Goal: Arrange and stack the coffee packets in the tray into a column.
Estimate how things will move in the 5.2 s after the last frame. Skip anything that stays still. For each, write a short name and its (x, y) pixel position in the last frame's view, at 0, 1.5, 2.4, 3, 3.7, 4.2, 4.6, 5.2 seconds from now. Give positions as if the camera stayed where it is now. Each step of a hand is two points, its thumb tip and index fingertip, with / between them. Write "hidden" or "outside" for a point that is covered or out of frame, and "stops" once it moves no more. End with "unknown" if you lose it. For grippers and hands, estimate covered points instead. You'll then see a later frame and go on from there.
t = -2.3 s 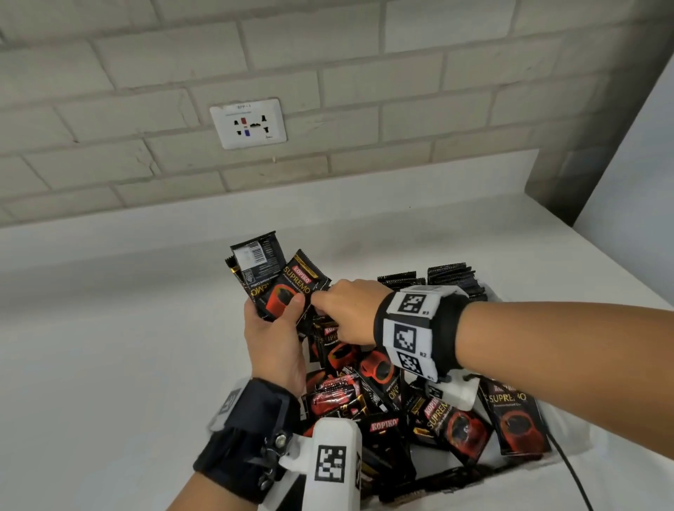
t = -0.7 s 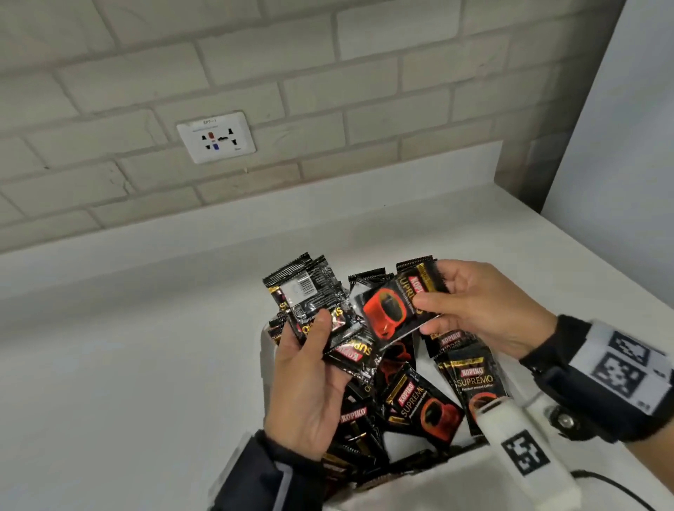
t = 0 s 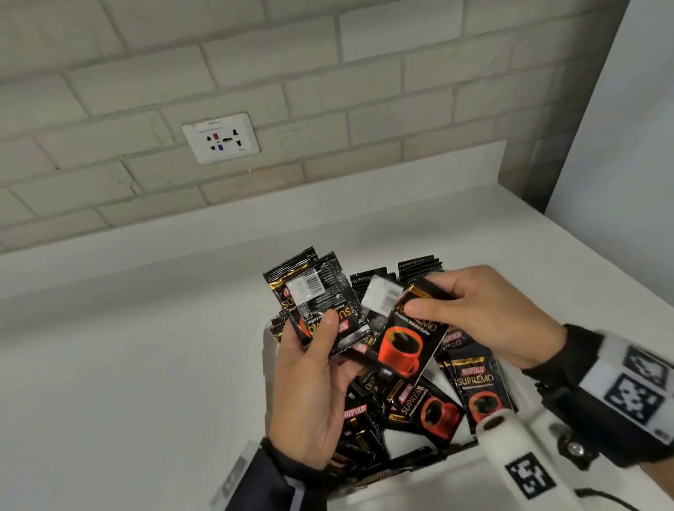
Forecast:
handful of black coffee packets: (314, 300) (305, 251) (257, 311) (254, 316) (332, 298) (353, 331) (365, 338) (368, 354)
black coffee packet with red cup: (411, 332) (383, 288) (399, 321) (388, 339) hidden hidden hidden hidden
black coffee packet with barcode: hidden hidden hidden hidden (346, 292) (432, 262) (396, 321) (393, 329)
left hand: (334, 314)/(329, 289) (345, 274)/(333, 248) (271, 350)/(285, 299) (268, 358)/(287, 315) (368, 333)/(357, 300) (347, 326)/(367, 328) (353, 325)/(376, 312) (356, 328)/(376, 314)
right hand: (402, 306)/(397, 304) (363, 265)/(366, 221) (392, 303)/(382, 298) (377, 326)/(363, 311) (349, 326)/(352, 302) (423, 266)/(414, 248) (423, 298)/(391, 294) (427, 295)/(381, 304)

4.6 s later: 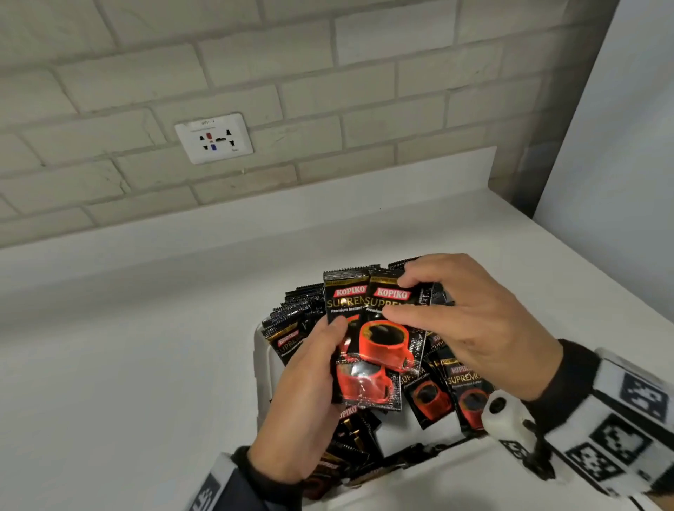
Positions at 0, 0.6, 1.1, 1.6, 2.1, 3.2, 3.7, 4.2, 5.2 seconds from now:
handful of black coffee packets: (358, 339) (362, 355) (384, 352) (235, 344) (315, 396) hidden hidden hidden hidden
black coffee packet with barcode: (390, 322) (386, 331) (389, 346) (328, 289) (301, 337) hidden hidden hidden hidden
black coffee packet with red cup: hidden hidden hidden hidden hidden (311, 322) (428, 297) (460, 305) (395, 343)
black coffee packet with red cup: (427, 394) (427, 394) (427, 394) (427, 394) (427, 394) (427, 394) (427, 394) (430, 381) hidden
left hand: (347, 326)/(369, 313) (350, 329)/(370, 315) (395, 371)/(393, 324) (258, 341)/(261, 332) (324, 410)/(332, 393) (306, 324)/(330, 319) (404, 342)/(402, 327) (404, 371)/(406, 372) (370, 331)/(371, 327)
right hand: (416, 299)/(385, 296) (420, 297)/(375, 306) (397, 321)/(369, 274) (329, 293)/(320, 276) (317, 323)/(303, 327) (348, 319)/(344, 309) (423, 271)/(427, 267) (455, 285)/(459, 282) (387, 324)/(384, 327)

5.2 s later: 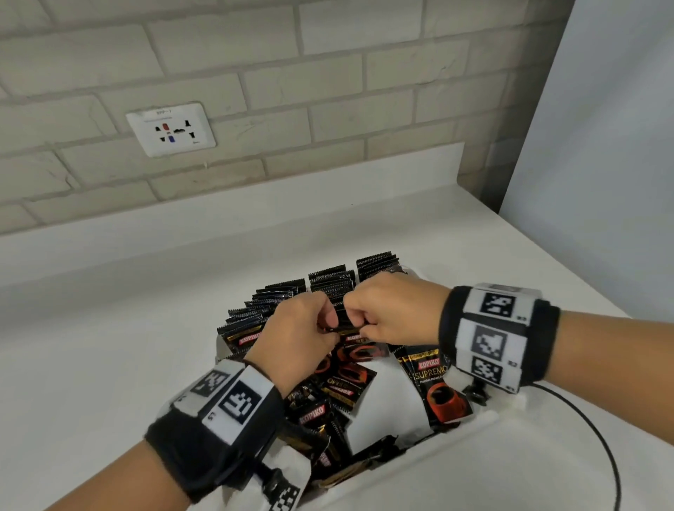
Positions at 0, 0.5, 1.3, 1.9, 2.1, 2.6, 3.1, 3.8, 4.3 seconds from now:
black coffee packet with red cup: hidden hidden hidden (297, 368) (327, 365) (368, 348) (366, 360) (380, 380) (380, 380)
left hand: (337, 330)/(337, 327) (365, 415)/(365, 407) (317, 407)/(334, 382) (278, 344)/(301, 345) (303, 332)/(328, 341) (304, 328)/(321, 311) (341, 403)/(342, 400) (363, 411)/(329, 406) (336, 391)/(329, 361)
right hand: (354, 323)/(351, 326) (353, 327)/(357, 316) (357, 333)/(361, 305) (353, 305)/(364, 300) (329, 302)/(323, 283) (367, 318)/(363, 311) (363, 322)/(353, 305) (365, 305)/(354, 288) (368, 304)/(358, 289)

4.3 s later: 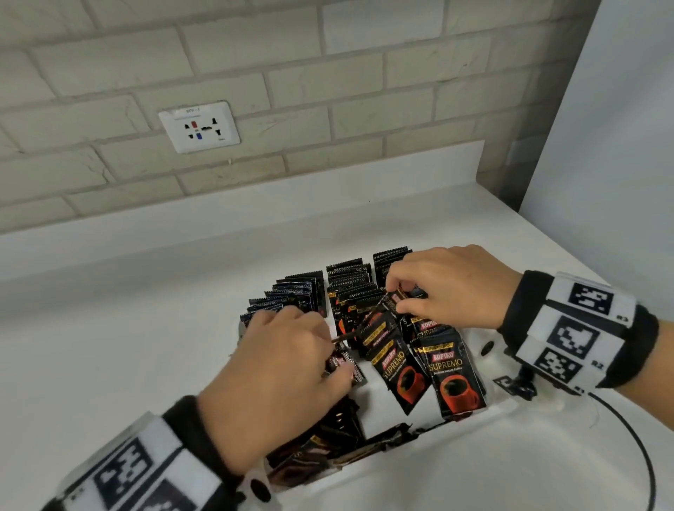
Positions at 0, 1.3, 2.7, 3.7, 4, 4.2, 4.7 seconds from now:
small stack of black coffee packets: (363, 325) (375, 283) (367, 335) (373, 338) (377, 342) (377, 343) (373, 346)
left hand: (354, 369)/(345, 348) (389, 285)/(387, 242) (368, 356)/(358, 323) (375, 340)/(377, 293) (366, 332)/(373, 289) (367, 332)/(375, 292) (372, 327)/(371, 289)
right hand: (384, 294)/(375, 280) (378, 288)/(361, 246) (381, 357)/(381, 338) (384, 330)/(377, 319) (393, 306)/(381, 290) (393, 320)/(384, 305) (373, 316)/(374, 310)

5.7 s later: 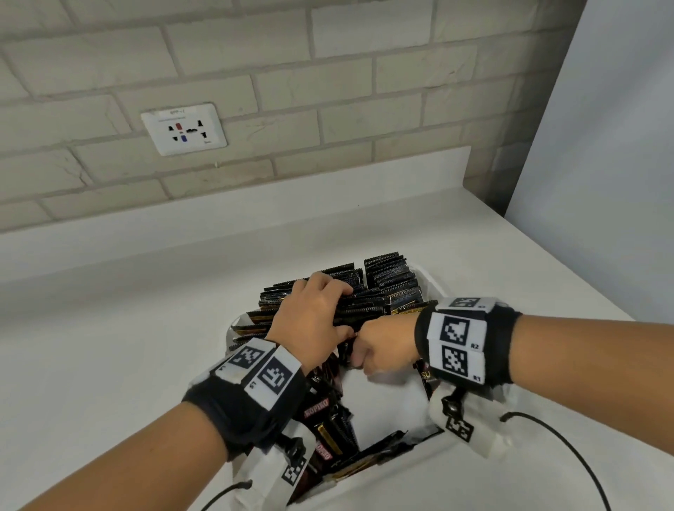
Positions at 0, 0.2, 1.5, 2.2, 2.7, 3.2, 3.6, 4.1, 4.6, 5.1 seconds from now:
row of upright black coffee packets: (272, 308) (273, 309) (280, 318) (275, 315) (266, 330) (278, 322) (285, 319) (282, 322) stops
left hand: (356, 321)/(354, 277) (346, 303)/(342, 267) (276, 331)/(271, 273) (280, 320)/(273, 270) (252, 316)/(238, 277) (274, 353)/(235, 293) (276, 342)/(251, 274) (277, 345)/(248, 277) (280, 347)/(249, 286) (277, 349)/(236, 286)
right hand: (361, 366)/(357, 366) (371, 375)/(360, 378) (309, 333)/(299, 337) (290, 313)/(288, 312) (274, 314)/(274, 316) (291, 287)/(282, 271) (301, 276)/(293, 269) (269, 287)/(264, 288) (287, 275)/(293, 269) (274, 293)/(289, 298)

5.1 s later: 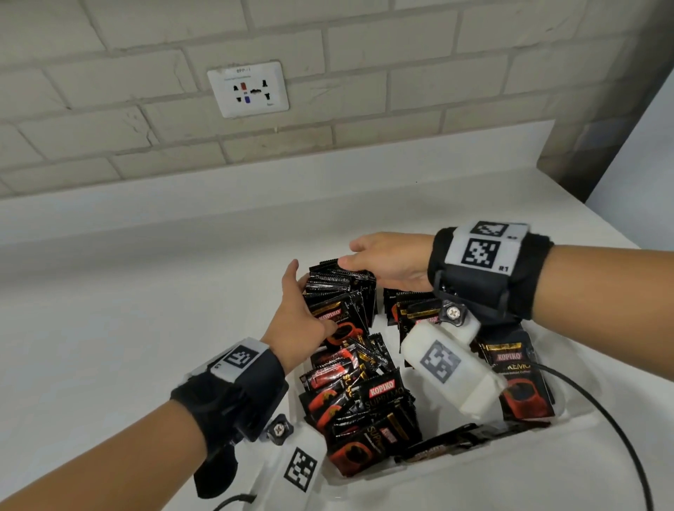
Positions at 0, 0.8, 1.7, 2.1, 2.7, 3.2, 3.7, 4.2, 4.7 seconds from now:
left hand: (338, 323)/(298, 256) (340, 324)/(298, 257) (340, 348)/(342, 302) (340, 350)/(348, 307) (367, 379)/(337, 284) (349, 306)/(337, 237) (347, 311)/(341, 242) (347, 315)/(350, 253) (347, 318)/(349, 252)
right hand: (339, 267)/(350, 273) (339, 243)/(351, 269) (339, 258)/(337, 291) (337, 239)/(351, 264) (409, 353)/(383, 349) (351, 380)/(352, 360) (331, 412)/(337, 344) (340, 410)/(344, 349) (345, 405)/(336, 344)

